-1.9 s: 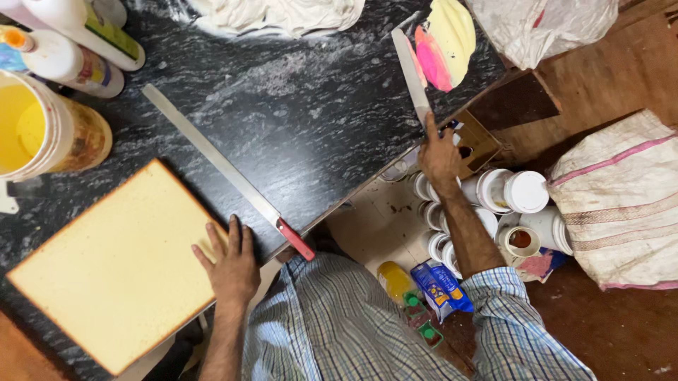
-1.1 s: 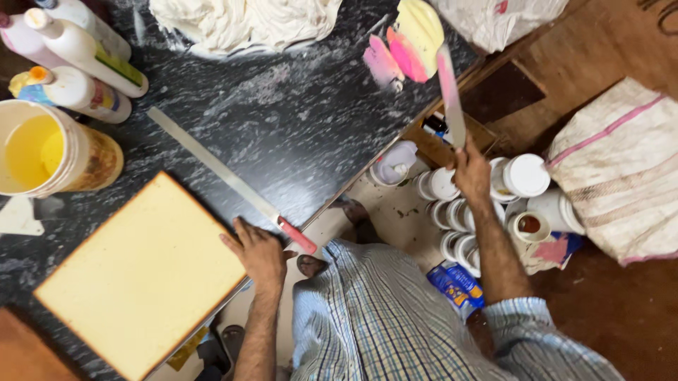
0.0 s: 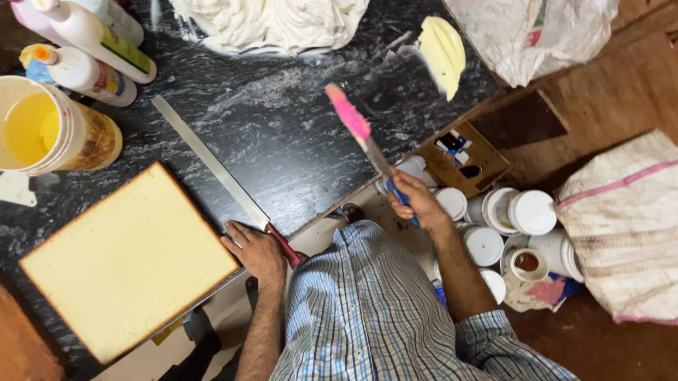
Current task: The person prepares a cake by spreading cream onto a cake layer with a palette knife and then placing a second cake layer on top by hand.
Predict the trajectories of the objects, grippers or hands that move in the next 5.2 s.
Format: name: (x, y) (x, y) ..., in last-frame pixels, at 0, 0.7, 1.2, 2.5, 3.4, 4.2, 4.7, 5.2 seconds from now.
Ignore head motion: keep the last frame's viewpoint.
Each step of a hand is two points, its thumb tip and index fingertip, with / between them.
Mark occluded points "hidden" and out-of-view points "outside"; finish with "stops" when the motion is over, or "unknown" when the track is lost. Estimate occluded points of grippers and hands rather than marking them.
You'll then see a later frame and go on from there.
blue-handled palette knife: (375, 157) (406, 33) (415, 127) (425, 125) (417, 127) (408, 156) (402, 78) (386, 63)
pale yellow cream: (443, 53) (443, 53) (443, 53) (395, 93) (375, 100) (364, 97) stops
pink cream: (349, 113) (394, 12) stops
left hand: (260, 235)/(239, 223) (263, 233)/(242, 224) (266, 235)/(247, 226) (276, 231)/(255, 225) (271, 231)/(254, 224) (266, 231)/(246, 220) (263, 229)/(244, 220) (275, 220)/(255, 217)
right hand: (398, 176)/(385, 176) (404, 72)/(407, 48) (424, 169)/(429, 154) (433, 145)/(437, 133) (437, 157)/(422, 137) (438, 190)/(418, 166) (414, 92)/(411, 69) (389, 73)/(384, 51)

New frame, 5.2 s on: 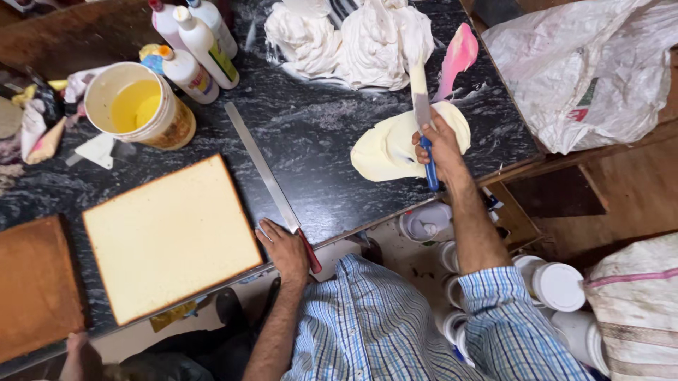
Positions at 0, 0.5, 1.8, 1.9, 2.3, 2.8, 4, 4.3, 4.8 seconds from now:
blue-handled palette knife: (423, 116) (440, 188) (454, 172) (440, 167) (437, 182) (464, 180) (429, 204) (445, 225) (175, 155)
white bucket of yellow syrup: (138, 106) (138, 106) (138, 106) (138, 106) (138, 106) (138, 106) (138, 106) (130, 156) (151, 141)
pale yellow cream: (403, 143) (411, 140) (410, 152) (411, 153) (405, 155) (400, 147) (398, 164) (418, 167) (418, 167)
left hand: (293, 237)/(276, 229) (300, 234)/(278, 226) (289, 245)/(272, 233) (290, 243)/(274, 233) (295, 238)/(274, 229) (285, 241)/(269, 228) (201, 217)/(183, 198) (120, 166)/(119, 171) (145, 166)/(126, 182)
right hand: (424, 125)/(422, 107) (454, 223)/(450, 196) (458, 203)/(458, 180) (434, 190)/(439, 173) (443, 209)/(442, 190) (464, 197)/(459, 184) (433, 230)/(449, 233) (444, 258)/(450, 226) (188, 177)/(171, 136)

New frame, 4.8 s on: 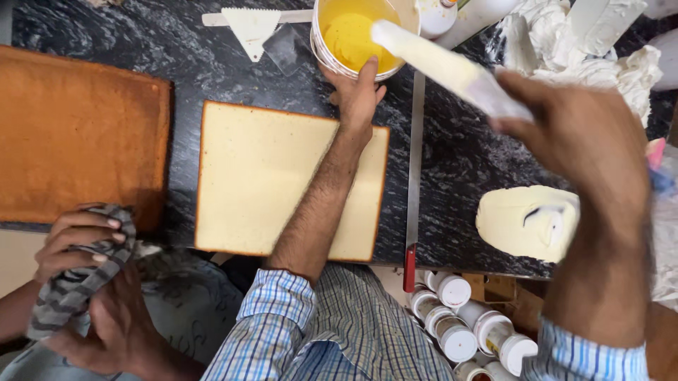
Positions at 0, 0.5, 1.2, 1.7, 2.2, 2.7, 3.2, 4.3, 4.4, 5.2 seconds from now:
blue-handled palette knife: (498, 101) (483, 59) (643, 196) outside (633, 283) (535, 253) (529, 244) (589, 256) (548, 243) (550, 230)
white bucket of yellow syrup: (362, 34) (367, 28) (387, 28) stops
pale yellow cream: (528, 220) (528, 220) (528, 220) (528, 220) (528, 220) (544, 212) (545, 198) (533, 195) stops
left hand: (373, 63)/(320, 58) (377, 65)/(318, 60) (383, 151)/(379, 144) (432, 260)/(427, 229) (397, 245)/(403, 233) (404, 237)/(411, 230) (400, 235)/(410, 221) stops
right hand: (496, 131)/(506, 79) (479, 85)/(484, 36) (624, 221)/(669, 188) outside (630, 304)/(643, 286) (528, 278)/(537, 263) (523, 268)/(527, 249) (574, 267)/(576, 260) (544, 255)/(546, 246) (540, 237)/(536, 232)

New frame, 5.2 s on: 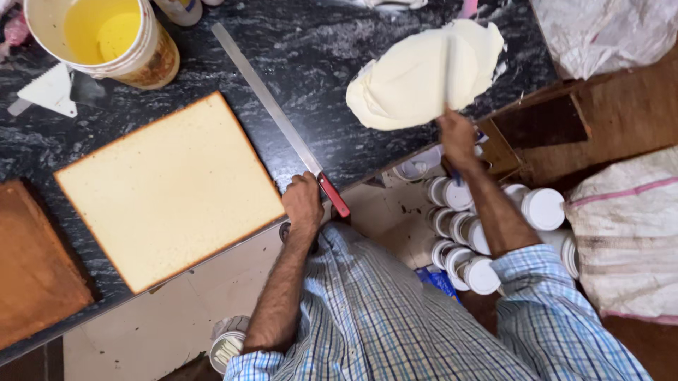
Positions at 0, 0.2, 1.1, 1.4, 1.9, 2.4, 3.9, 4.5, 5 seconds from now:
blue-handled palette knife: (447, 104) (404, 144) (457, 158) (523, 114) (378, 141) (487, 94) (423, 107) (446, 119) (454, 127)
pale yellow cream: (424, 76) (425, 75) (428, 76) (429, 77) (419, 62) (421, 62) (439, 72) (424, 80) (429, 80)
right hand: (440, 117)/(439, 112) (404, 164)/(403, 147) (469, 168)/(459, 170) (517, 123)/(535, 103) (388, 150)/(386, 132) (498, 134)/(498, 112) (441, 128)/(438, 111) (447, 150)/(446, 128) (461, 160)/(453, 136)

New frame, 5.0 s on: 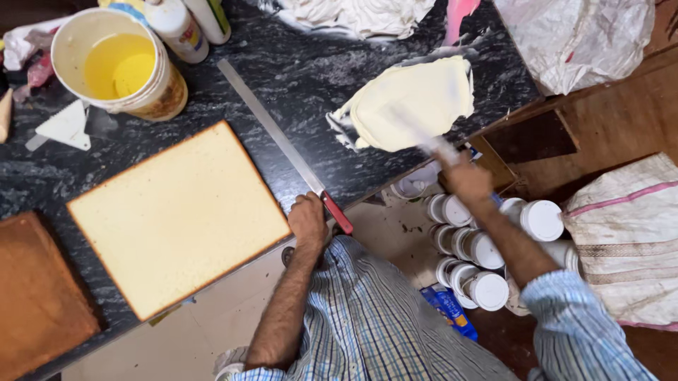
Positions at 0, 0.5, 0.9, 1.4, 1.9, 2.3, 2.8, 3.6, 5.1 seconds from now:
blue-handled palette knife: (438, 145) (459, 120) (422, 162) (410, 171) (398, 119) (497, 126) (440, 123) (371, 193) (452, 128)
pale yellow cream: (411, 104) (400, 101) (403, 104) (386, 112) (386, 97) (390, 94) (381, 100) (344, 159) (410, 107)
right hand: (448, 175)/(437, 153) (439, 152)/(458, 125) (448, 191)/(448, 182) (411, 190)/(418, 172) (403, 156)/(402, 131) (503, 144)/(508, 122) (466, 159)/(453, 138) (383, 205)/(380, 189) (470, 150)/(462, 129)

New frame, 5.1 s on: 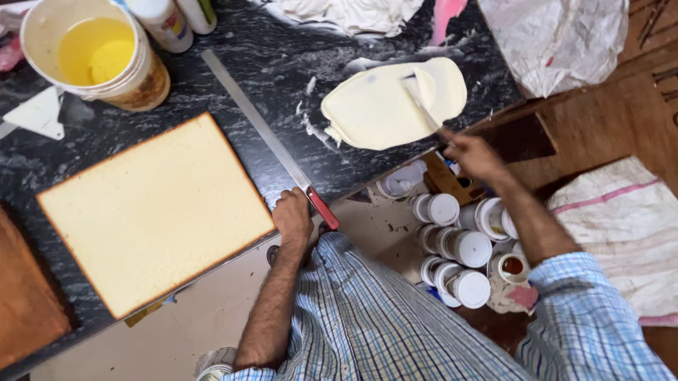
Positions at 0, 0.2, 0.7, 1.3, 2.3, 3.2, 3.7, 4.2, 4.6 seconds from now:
blue-handled palette knife: (435, 126) (467, 123) (395, 137) (375, 147) (444, 146) (415, 137) (458, 115) (360, 187) (440, 123)
pale yellow cream: (394, 104) (392, 102) (399, 104) (379, 101) (382, 104) (379, 91) (379, 89) (328, 147) (420, 85)
right hand: (453, 147)/(445, 126) (475, 142)/(476, 131) (396, 144)/(394, 149) (387, 168)/(378, 147) (440, 163)/(456, 144) (425, 172)/(425, 141) (457, 135)/(467, 119) (376, 205)/(367, 192) (445, 153)/(445, 131)

